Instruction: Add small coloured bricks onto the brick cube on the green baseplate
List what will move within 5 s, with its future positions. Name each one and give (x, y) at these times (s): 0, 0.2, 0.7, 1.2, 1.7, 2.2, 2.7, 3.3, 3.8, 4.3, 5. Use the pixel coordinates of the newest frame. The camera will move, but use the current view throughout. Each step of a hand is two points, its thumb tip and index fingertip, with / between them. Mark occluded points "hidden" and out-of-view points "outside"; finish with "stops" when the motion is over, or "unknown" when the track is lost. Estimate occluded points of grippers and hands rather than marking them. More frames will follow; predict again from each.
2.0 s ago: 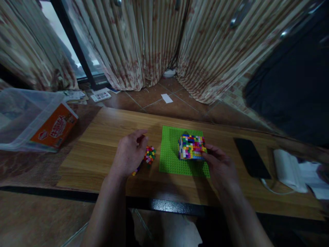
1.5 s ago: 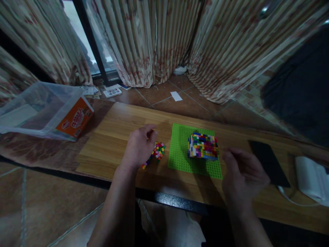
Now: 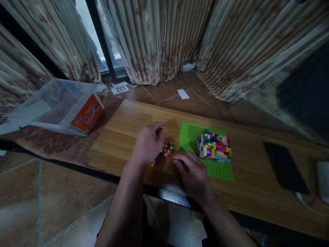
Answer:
small toy brick: (174, 158) (197, 153) (224, 150) (224, 150) (224, 151) hidden hidden hidden hidden hidden hidden
small red brick: hidden hidden hidden hidden hidden hidden hidden (166, 156) (166, 158) (215, 151) (221, 151)
right hand: (176, 160)/(172, 161) (199, 155)/(196, 154) (229, 153)/(227, 152) (225, 152)/(225, 151) (224, 152)/(228, 150) (251, 149)/(256, 149) (180, 161)/(175, 159) (168, 158)/(167, 158) (170, 159)/(166, 160) (218, 154)/(217, 152) (224, 154)/(223, 153)

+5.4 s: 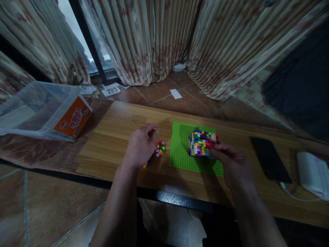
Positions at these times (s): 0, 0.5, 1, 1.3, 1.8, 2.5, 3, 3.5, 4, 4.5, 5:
small toy brick: hidden hidden hidden hidden hidden (164, 157) (180, 153) (210, 147) (208, 148) (210, 144) (210, 143)
right hand: (211, 149)/(214, 148) (212, 151)/(218, 149) (215, 152)/(217, 151) (177, 159)/(172, 158) (167, 155)/(162, 151) (166, 158)/(162, 158) (183, 155)/(178, 153) (211, 150)/(209, 148) (209, 149)/(211, 147) (212, 145)/(214, 144) (210, 144)/(212, 144)

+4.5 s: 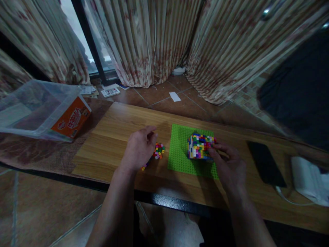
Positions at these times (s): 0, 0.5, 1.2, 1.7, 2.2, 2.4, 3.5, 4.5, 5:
small toy brick: hidden hidden hidden hidden (153, 165) (154, 163) (206, 150) (205, 151) (213, 146)
left hand: (156, 135)/(158, 130) (155, 135)/(157, 130) (149, 131)/(150, 125) (146, 131)/(148, 126) (146, 132)/(149, 127) (147, 132)/(151, 128) (155, 134)/(156, 129) stops
right hand: (211, 149)/(212, 148) (208, 148)/(211, 148) (166, 172)/(161, 170) (143, 171)/(143, 170) (154, 167)/(152, 166) (156, 164)/(153, 165) (208, 152)/(206, 152) (207, 151)/(206, 151) (215, 148)/(215, 145)

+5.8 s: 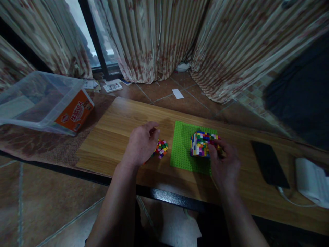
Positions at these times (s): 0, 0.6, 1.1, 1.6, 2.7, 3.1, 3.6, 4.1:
small purple brick: hidden hidden (160, 158) (160, 159) (172, 156) (204, 149) stops
right hand: (211, 146)/(212, 142) (194, 156)/(190, 152) (161, 161)/(158, 155) (161, 160)/(158, 157) (176, 158)/(171, 155) (206, 152)/(203, 150) (208, 150)/(206, 149) (208, 149)/(209, 150)

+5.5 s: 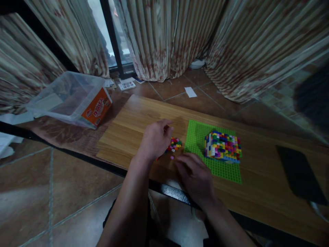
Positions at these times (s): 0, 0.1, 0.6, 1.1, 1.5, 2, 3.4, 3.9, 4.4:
small pink brick: (172, 158) (172, 158) (173, 160) (212, 148) (220, 148) (219, 150) hidden hidden hidden
right hand: (178, 161)/(174, 160) (176, 159)/(172, 157) (174, 158)/(171, 159) (215, 152)/(212, 148) (223, 151)/(221, 149) (222, 149)/(221, 149) (196, 156)/(190, 152) (181, 148)/(177, 144) (182, 151)/(181, 149)

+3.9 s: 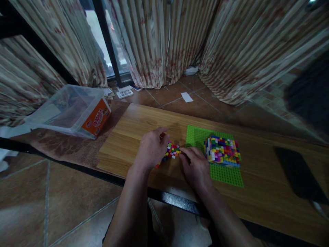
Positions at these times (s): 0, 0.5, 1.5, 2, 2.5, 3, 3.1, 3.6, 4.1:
small yellow brick: (179, 152) (182, 154) (219, 151) (215, 152) (215, 152) (215, 152) (215, 152) hidden hidden
right hand: (181, 154)/(177, 150) (183, 157)/(181, 156) (220, 156)/(218, 151) (217, 155)/(216, 154) (218, 154)/(218, 154) (218, 156)/(216, 155) (218, 157)/(216, 155) (209, 163)/(206, 159) (177, 161)/(173, 158)

